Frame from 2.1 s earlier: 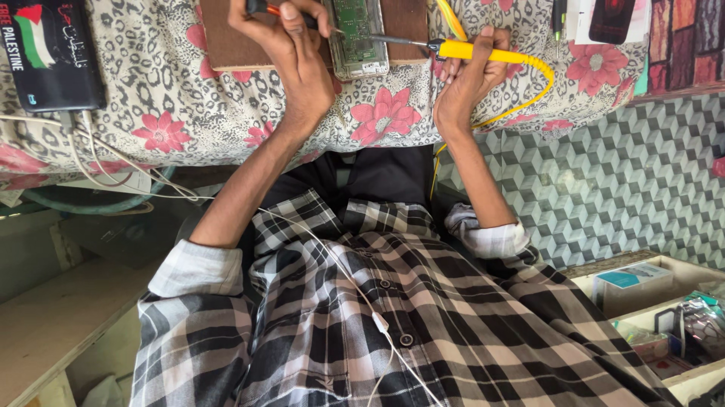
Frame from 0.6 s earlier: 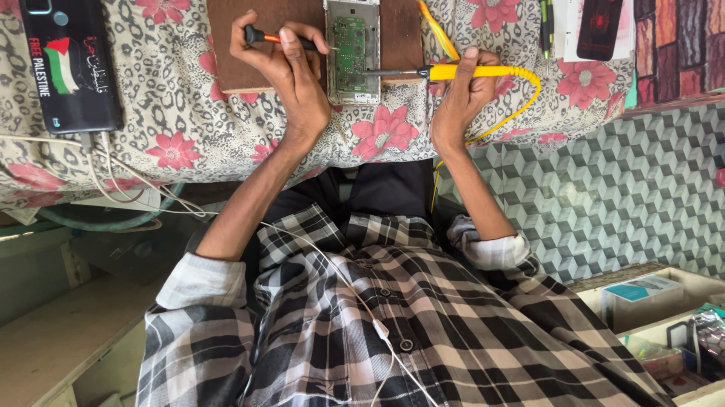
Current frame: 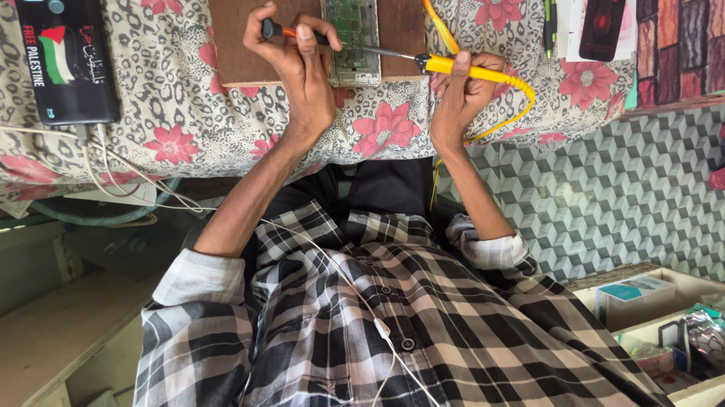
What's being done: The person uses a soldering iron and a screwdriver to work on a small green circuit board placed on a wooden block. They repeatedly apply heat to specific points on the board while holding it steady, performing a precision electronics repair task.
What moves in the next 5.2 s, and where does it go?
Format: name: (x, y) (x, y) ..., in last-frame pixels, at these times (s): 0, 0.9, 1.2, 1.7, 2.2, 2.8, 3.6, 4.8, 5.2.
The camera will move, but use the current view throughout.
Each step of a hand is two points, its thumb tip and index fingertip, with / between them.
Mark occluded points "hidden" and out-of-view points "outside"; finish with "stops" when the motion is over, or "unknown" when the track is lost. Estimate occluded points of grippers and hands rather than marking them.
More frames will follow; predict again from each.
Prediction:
black and orange screwdriver: (292, 33) (286, 31) (324, 31) (324, 22) (321, 23) (323, 23) (325, 24) (317, 26) (321, 29)
left hand: (301, 31)/(281, 7) (298, 29)/(273, 3) (334, 34)/(315, 6) (333, 25)/outside (333, 26)/outside (337, 25)/outside (340, 25)/(320, 5) (332, 25)/outside (334, 29)/(313, 1)
right hand: (465, 54)/(466, 64) (473, 54)/(470, 62) (473, 54)/(471, 63) (471, 58)/(471, 68) (471, 57)/(469, 66) (469, 56)/(466, 64) (460, 62)/(465, 68) (480, 57)/(477, 56) (465, 59)/(465, 62)

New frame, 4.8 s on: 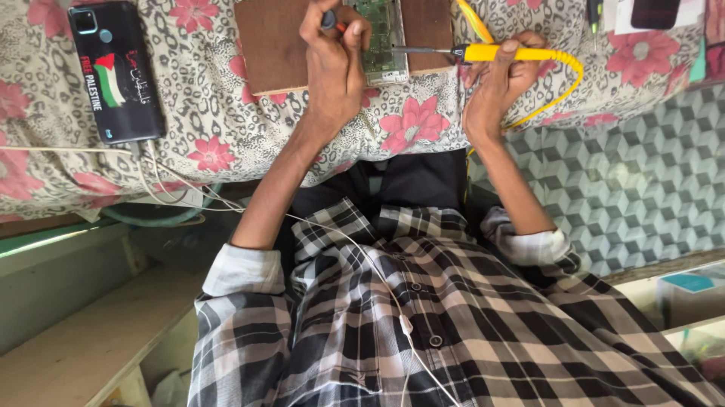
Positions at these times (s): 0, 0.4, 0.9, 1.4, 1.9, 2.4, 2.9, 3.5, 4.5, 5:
yellow soldering iron: (481, 52) (473, 55) (470, 56) (471, 57) (473, 63) (473, 67) (467, 68) (471, 68) (467, 61) (472, 62)
right hand: (515, 42)/(512, 41) (497, 46)/(498, 49) (495, 41)/(494, 51) (496, 41)/(494, 53) (499, 43)/(496, 57) (500, 47)/(499, 58) (488, 50)/(495, 62) (496, 48)/(498, 62) (492, 48)/(495, 57) (501, 47)/(498, 55)

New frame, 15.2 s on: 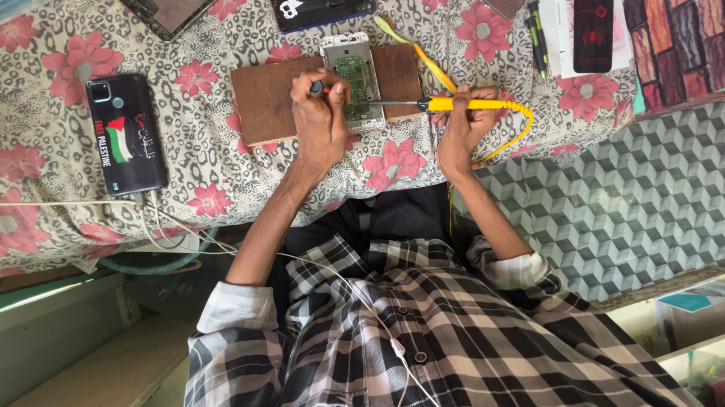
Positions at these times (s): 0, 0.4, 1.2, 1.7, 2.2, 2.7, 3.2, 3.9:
black and orange screwdriver: (325, 89) (328, 81) (335, 87) (334, 87) (336, 84) (319, 80) (312, 81) (325, 85)
left hand: (338, 84)/(323, 76) (342, 78)/(329, 72) (348, 82)/(337, 74) (347, 81)/(336, 76) (348, 78)/(334, 73) (329, 78)/(317, 61) (325, 79)/(309, 58) (336, 87)/(323, 64)

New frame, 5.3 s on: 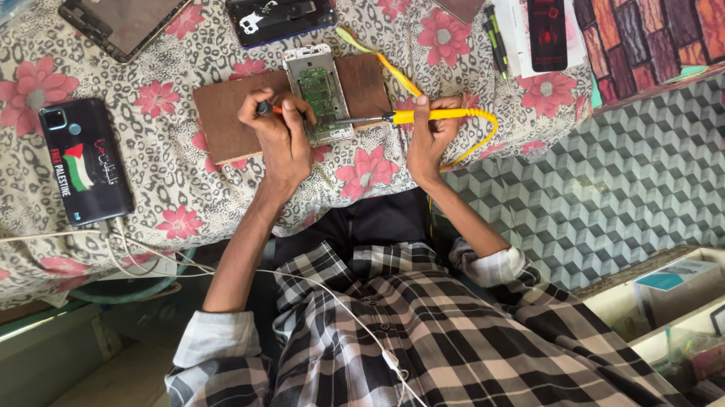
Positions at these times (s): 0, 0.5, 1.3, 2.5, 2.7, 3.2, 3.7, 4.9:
left hand: (288, 101)/(275, 93) (288, 102)/(260, 78) (306, 117)/(271, 84) (297, 112)/(268, 86) (298, 109)/(270, 87) (298, 108)/(273, 87) (297, 108)/(271, 90) (297, 108)/(274, 96)

